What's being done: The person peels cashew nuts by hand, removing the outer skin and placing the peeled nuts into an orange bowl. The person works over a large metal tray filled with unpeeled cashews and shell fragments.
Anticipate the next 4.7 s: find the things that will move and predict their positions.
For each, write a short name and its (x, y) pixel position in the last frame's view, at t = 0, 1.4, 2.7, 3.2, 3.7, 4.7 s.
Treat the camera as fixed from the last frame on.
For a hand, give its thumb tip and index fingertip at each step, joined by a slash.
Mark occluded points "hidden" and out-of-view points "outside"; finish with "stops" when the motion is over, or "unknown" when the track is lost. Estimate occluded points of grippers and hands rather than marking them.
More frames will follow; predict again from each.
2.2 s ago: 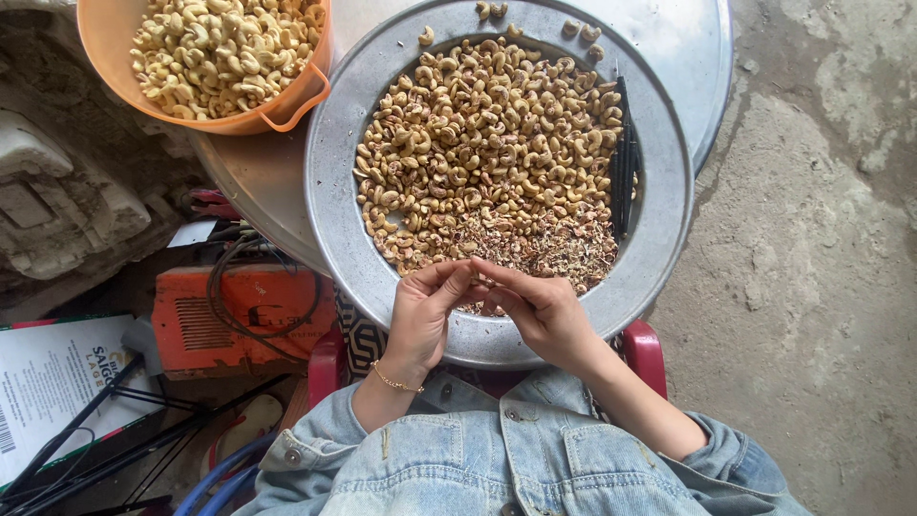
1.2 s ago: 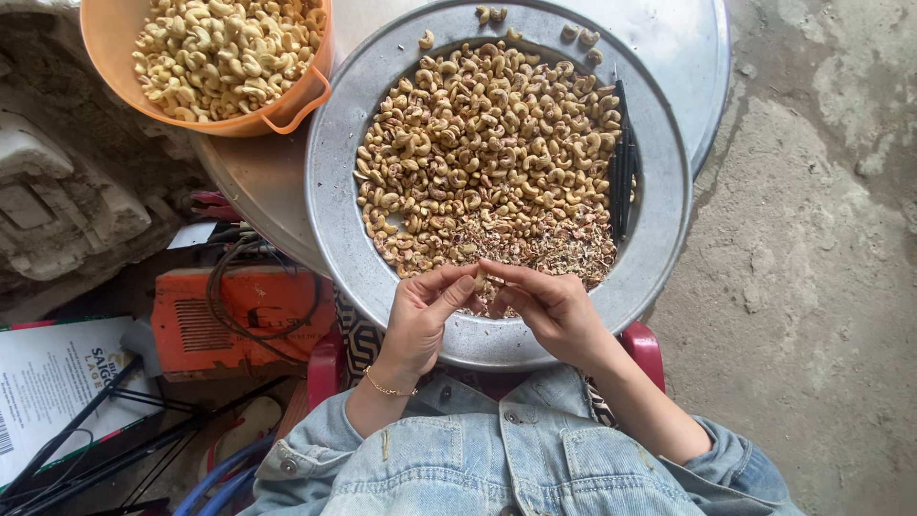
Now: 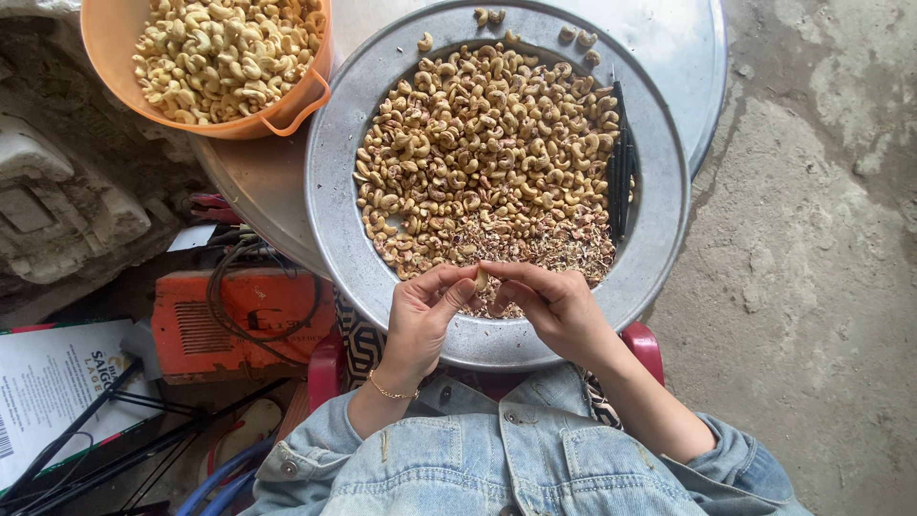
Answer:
cashew nut: (480, 280) (338, 170) hidden hidden hidden hidden
cashew nut: hidden hidden (457, 251) (466, 259) (468, 279) (470, 283)
left hand: (473, 282)/(478, 268) (342, 172)/(343, 168) (445, 247)/(452, 234) (463, 267)/(461, 250) (476, 292)/(470, 264) (475, 297)/(466, 264)
right hand: (505, 286)/(479, 264) (516, 271)/(493, 242) (488, 283)/(468, 246) (491, 284)/(472, 247) (495, 298)/(474, 258) (488, 298)/(473, 270)

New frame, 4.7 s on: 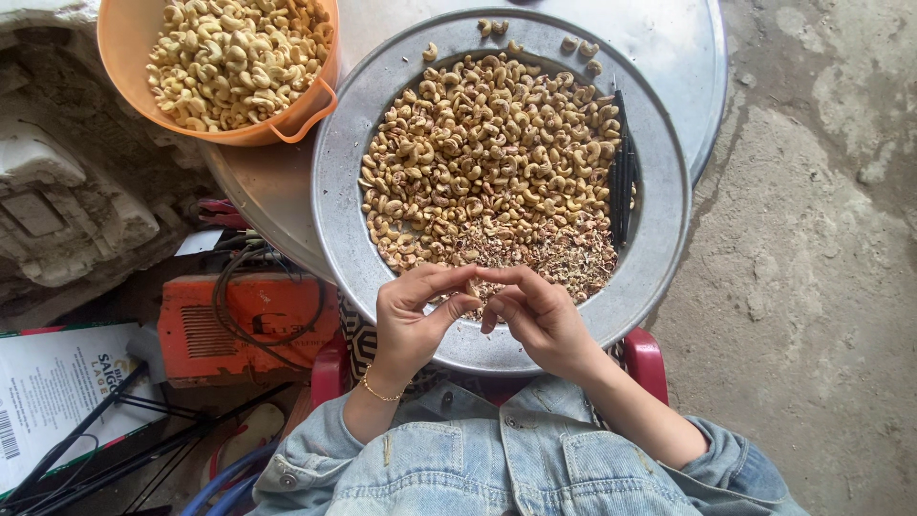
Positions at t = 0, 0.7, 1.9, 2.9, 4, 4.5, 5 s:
cashew nut: (471, 287) (470, 284) (462, 277) (465, 277) (463, 262) (459, 260) (464, 271)
left hand: (477, 301)/(468, 268) (481, 302)/(465, 260) (458, 274)/(467, 258) (461, 276)/(463, 263) (461, 269)/(453, 250) (456, 269)/(453, 247) (460, 275)/(462, 259)
right hand: (490, 302)/(474, 274) (497, 304)/(476, 268) (491, 299)/(465, 278) (491, 292)/(465, 263) (501, 278)/(479, 243) (484, 290)/(463, 253) (489, 290)/(470, 273)

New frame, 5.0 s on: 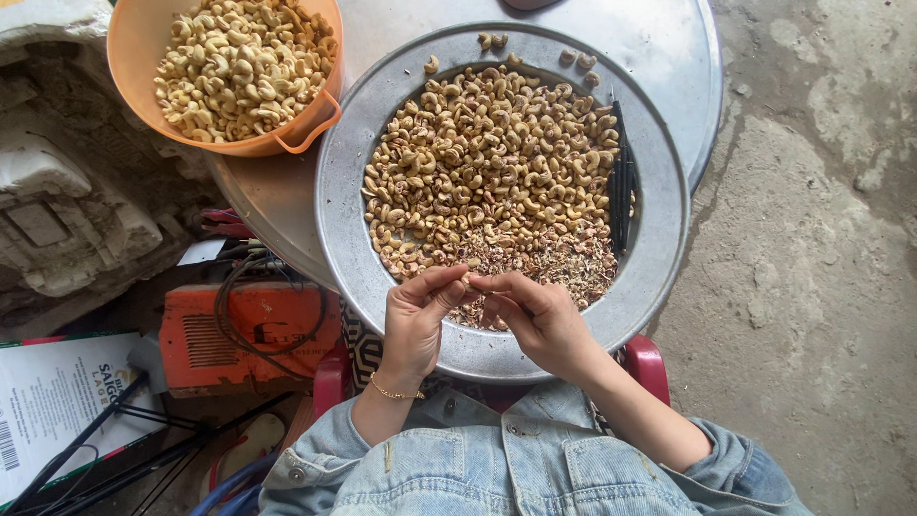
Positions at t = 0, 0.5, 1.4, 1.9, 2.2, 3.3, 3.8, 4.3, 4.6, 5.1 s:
left hand: (462, 284)/(464, 268) (476, 295)/(470, 266) (468, 294)/(463, 272) (474, 291)/(470, 266) (474, 295)/(467, 272) (479, 305)/(468, 289) (477, 303)/(466, 284) (473, 300)/(463, 279) (470, 300)/(462, 279) (468, 288)/(460, 273)

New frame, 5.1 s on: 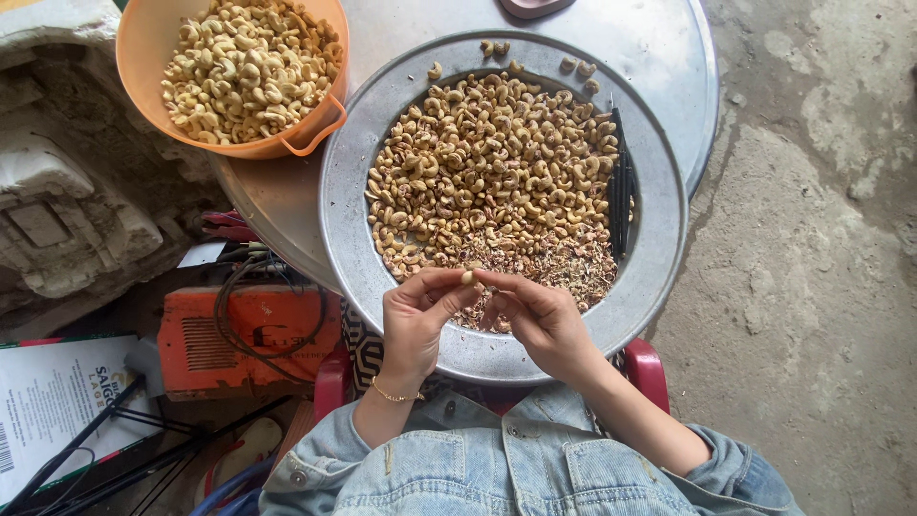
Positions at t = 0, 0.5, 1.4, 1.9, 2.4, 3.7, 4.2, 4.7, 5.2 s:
cashew nut: (467, 277) (425, 240) hidden hidden hidden hidden hidden hidden hidden
cashew nut: hidden hidden hidden (461, 266) (474, 277) stops
left hand: (471, 289)/(463, 274) (422, 245)/(421, 236) (396, 218)/(405, 219) (458, 276)/(462, 251) (476, 291)/(472, 262) (481, 297)/(468, 266) (483, 300)/(467, 271) stops

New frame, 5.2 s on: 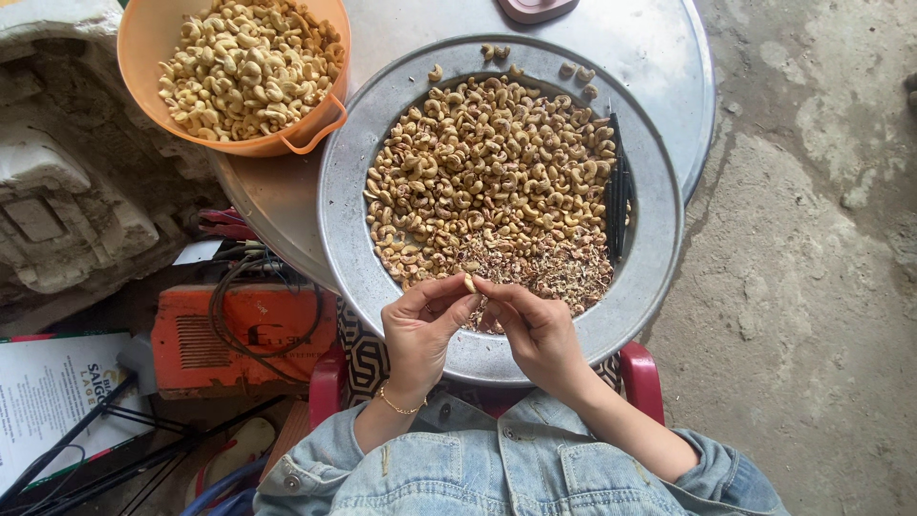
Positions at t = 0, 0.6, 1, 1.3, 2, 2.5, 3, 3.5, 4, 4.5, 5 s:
cashew nut: (470, 282) (472, 285) (468, 293) (469, 295) (472, 298) (474, 303) (471, 297) (472, 287) stops
right hand: (490, 302)/(471, 283) (499, 304)/(479, 262) (497, 309)/(472, 271) (496, 313)/(473, 277) (496, 311)/(472, 279) (494, 306)/(472, 290) (493, 309)/(473, 276) (503, 305)/(486, 265) (493, 312)/(476, 269) stops

